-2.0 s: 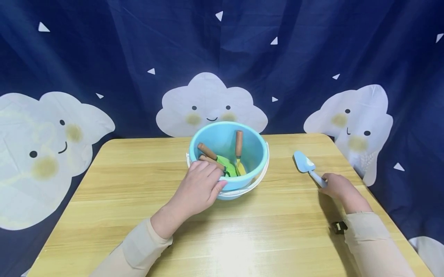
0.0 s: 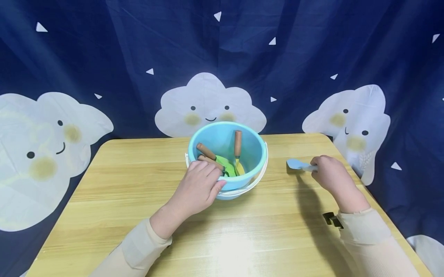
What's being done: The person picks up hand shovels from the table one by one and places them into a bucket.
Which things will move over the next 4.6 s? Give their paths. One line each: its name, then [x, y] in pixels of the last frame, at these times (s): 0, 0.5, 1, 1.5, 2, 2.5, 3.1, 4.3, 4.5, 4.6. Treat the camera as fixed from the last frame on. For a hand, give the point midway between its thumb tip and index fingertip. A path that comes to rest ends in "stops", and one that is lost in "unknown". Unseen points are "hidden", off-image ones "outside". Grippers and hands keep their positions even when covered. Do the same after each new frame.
light blue hand shovel: [305, 166] [298, 167] [291, 170] [287, 173] [284, 178] [285, 181] [288, 180] [299, 160] [300, 157] [299, 154]
right hand: [313, 170] [306, 165] [299, 168] [295, 168] [294, 173] [293, 172] [294, 168] [308, 144] [308, 137] [307, 134]

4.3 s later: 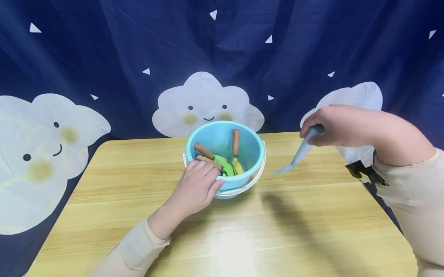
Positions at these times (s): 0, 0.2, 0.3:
right hand: [306, 142] [306, 135] [305, 132]

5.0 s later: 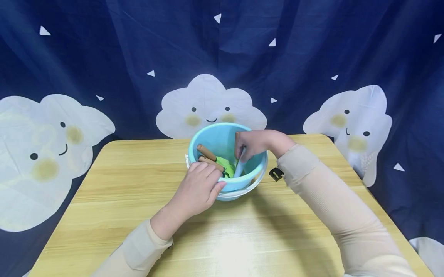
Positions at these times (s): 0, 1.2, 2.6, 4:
right hand: [240, 161] [245, 163] [241, 160] [241, 175]

